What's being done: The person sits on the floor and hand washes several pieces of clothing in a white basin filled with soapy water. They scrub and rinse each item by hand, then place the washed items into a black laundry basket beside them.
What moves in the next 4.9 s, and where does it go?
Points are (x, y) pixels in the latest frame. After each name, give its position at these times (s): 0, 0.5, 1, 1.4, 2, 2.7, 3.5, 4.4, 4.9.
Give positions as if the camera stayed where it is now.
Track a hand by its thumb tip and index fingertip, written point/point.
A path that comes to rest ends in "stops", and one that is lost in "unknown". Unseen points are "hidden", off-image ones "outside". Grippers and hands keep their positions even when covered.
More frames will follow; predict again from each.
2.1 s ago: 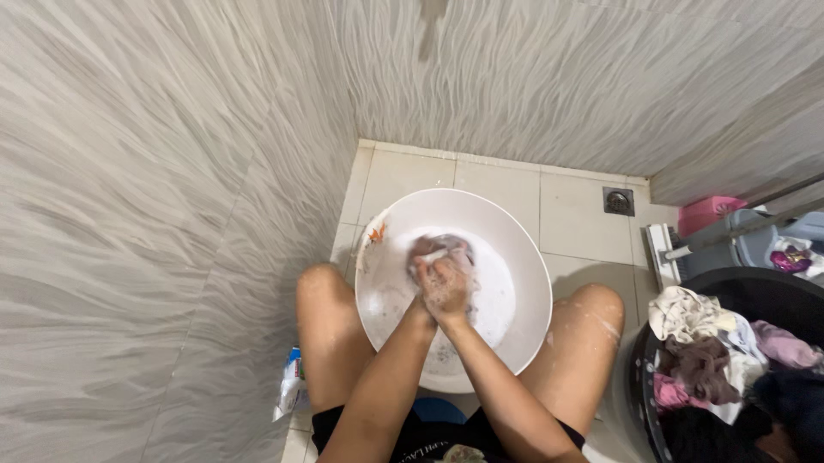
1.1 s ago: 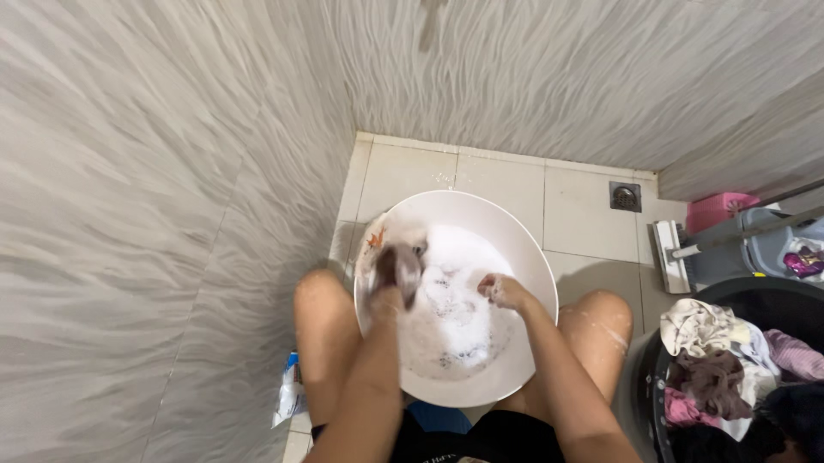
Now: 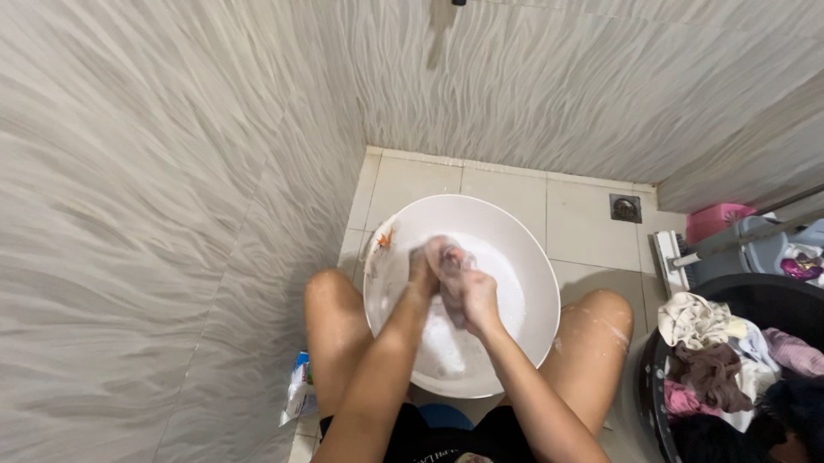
mauve padded bra: (451, 277) (471, 271) (458, 275) (452, 292) (462, 313) (463, 285) (466, 292) (437, 308) (434, 302)
left hand: (440, 242)/(447, 239) (454, 265)/(464, 261) (460, 257)/(469, 256) (468, 277)/(466, 279) (479, 272)/(473, 275) (447, 281)/(454, 272) (455, 275)/(460, 269) (431, 268)/(462, 266) (470, 279)/(474, 279)
right hand: (463, 271)/(452, 272) (487, 261)/(488, 261) (460, 267)/(460, 275) (485, 251)/(484, 251) (466, 247)/(466, 270) (484, 249)/(466, 259) (493, 243)/(489, 255) (434, 292)/(446, 281) (459, 279)/(461, 285)

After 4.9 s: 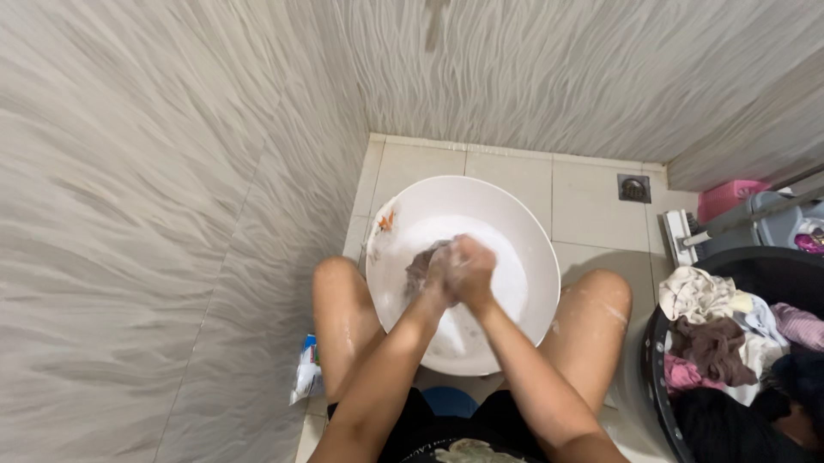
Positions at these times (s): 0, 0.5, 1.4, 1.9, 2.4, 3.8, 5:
mauve padded bra: (433, 268) (432, 223) (428, 248) (448, 250) (437, 253) (458, 285) (464, 224)
left hand: (469, 246)/(473, 246) (407, 189)/(412, 185) (412, 216)/(416, 217) (425, 237)/(441, 234) (456, 246)/(463, 249) (468, 272)/(466, 272) (488, 282)/(485, 265)
right hand: (456, 243)/(457, 249) (463, 275)/(459, 271) (436, 259)/(438, 243) (459, 239)/(455, 239) (445, 251)/(447, 257) (463, 214)/(463, 223) (506, 205)/(484, 207)

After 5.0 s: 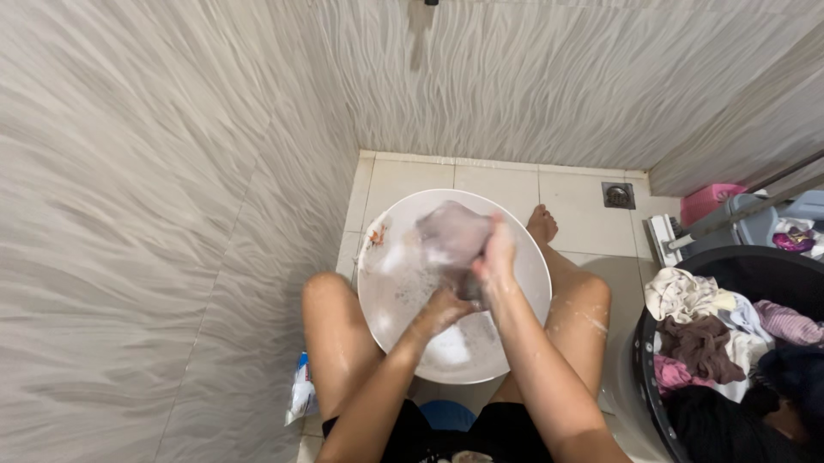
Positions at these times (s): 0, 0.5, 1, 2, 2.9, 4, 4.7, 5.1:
mauve padded bra: (455, 239) (457, 281) (433, 276) (412, 298) (428, 247) (435, 266) (442, 245) (459, 263)
left hand: (482, 296)/(478, 279) (438, 254)/(453, 259) (454, 254)/(466, 260) (439, 282)/(448, 285) (410, 223)/(423, 224) (446, 264)/(448, 262) (419, 242)/(431, 241) (448, 260)/(457, 255)
right hand: (495, 219)/(474, 221) (456, 258)/(469, 253) (460, 241)/(461, 252) (447, 273)/(433, 287) (435, 279)/(441, 263) (427, 268)/(430, 252) (486, 244)/(479, 242) (455, 246)/(454, 245)

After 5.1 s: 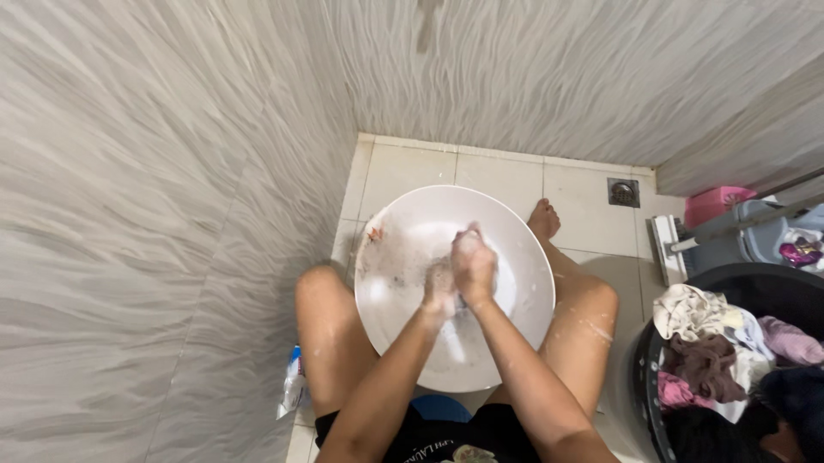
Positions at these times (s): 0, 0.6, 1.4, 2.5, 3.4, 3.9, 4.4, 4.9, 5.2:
mauve padded bra: (460, 264) (477, 289) (472, 278) (452, 248) (456, 270) (450, 231) (428, 247) (425, 265) (418, 244)
left hand: (447, 258)/(458, 253) (424, 227)/(433, 224) (473, 260)/(481, 261) (467, 285)/(480, 288) (458, 261)/(463, 261) (418, 209)/(436, 212) (440, 240)/(446, 237) (430, 238)/(435, 238) (400, 231)/(410, 227)
right hand: (458, 247)/(456, 246) (500, 253)/(489, 252) (481, 224)/(481, 230) (490, 222)/(471, 220) (451, 239)/(453, 253) (464, 253)/(458, 243) (461, 236)/(459, 227) (441, 254)/(439, 266) (468, 274)/(465, 272)

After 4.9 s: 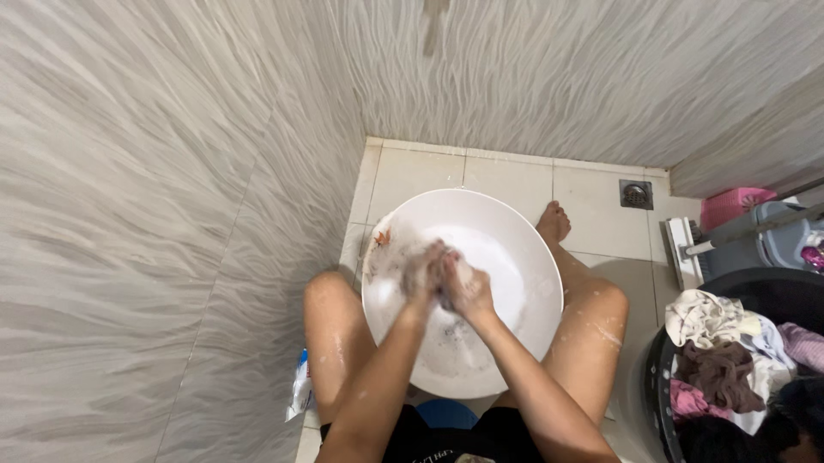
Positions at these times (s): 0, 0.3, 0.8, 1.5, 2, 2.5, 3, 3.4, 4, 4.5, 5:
mauve padded bra: (435, 271) (428, 250) (450, 267) (463, 281) (457, 261) (415, 274) (408, 303) (442, 281) (459, 262) (444, 263) (459, 276)
left hand: (440, 245)/(445, 244) (411, 237)/(420, 233) (452, 256)/(461, 256) (455, 251)/(466, 259) (442, 258)/(450, 272) (409, 256)/(408, 269) (409, 289)/(425, 294) (412, 256)/(429, 251) (431, 231)/(438, 231) (425, 247)/(429, 242) (465, 273)/(468, 266)
right hand: (450, 261)/(449, 273) (477, 280)/(475, 279) (451, 251)/(450, 253) (428, 256)/(432, 267) (500, 230)/(482, 231) (482, 242)/(485, 246) (424, 296)/(419, 301) (438, 261)/(447, 251) (483, 225)/(473, 232) (463, 269)/(469, 257) (474, 244)/(489, 235)

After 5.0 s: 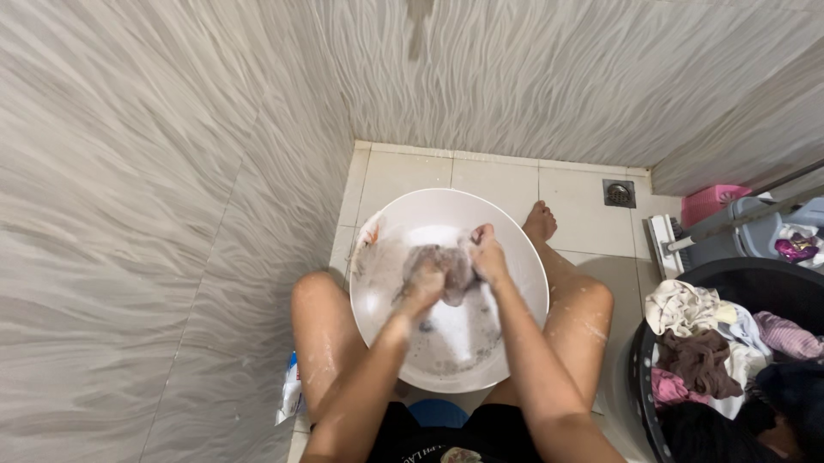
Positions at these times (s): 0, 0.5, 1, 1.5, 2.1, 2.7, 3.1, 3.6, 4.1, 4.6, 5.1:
mauve padded bra: (447, 270) (438, 266) (436, 262) (452, 266) (450, 265) (447, 261) (436, 271) (472, 259) (750, 374) (722, 375) (722, 375)
left hand: (452, 266)/(455, 260) (443, 256)/(436, 253) (389, 228)/(396, 222) (405, 267)/(439, 264) (477, 293)/(465, 271) (458, 262)/(458, 250) (448, 264)/(456, 255) (432, 234)/(454, 238) (711, 354)/(709, 315) (498, 281)/(510, 269) (456, 330)/(453, 328)
right hand: (460, 238)/(476, 230) (452, 260)/(437, 237) (450, 308)/(461, 249) (436, 257)/(457, 234) (479, 252)/(457, 248) (448, 255)/(442, 237) (435, 294)/(427, 275) (495, 250)/(509, 231) (810, 392)/(817, 381) (589, 284)/(587, 270) (494, 292)/(488, 280)

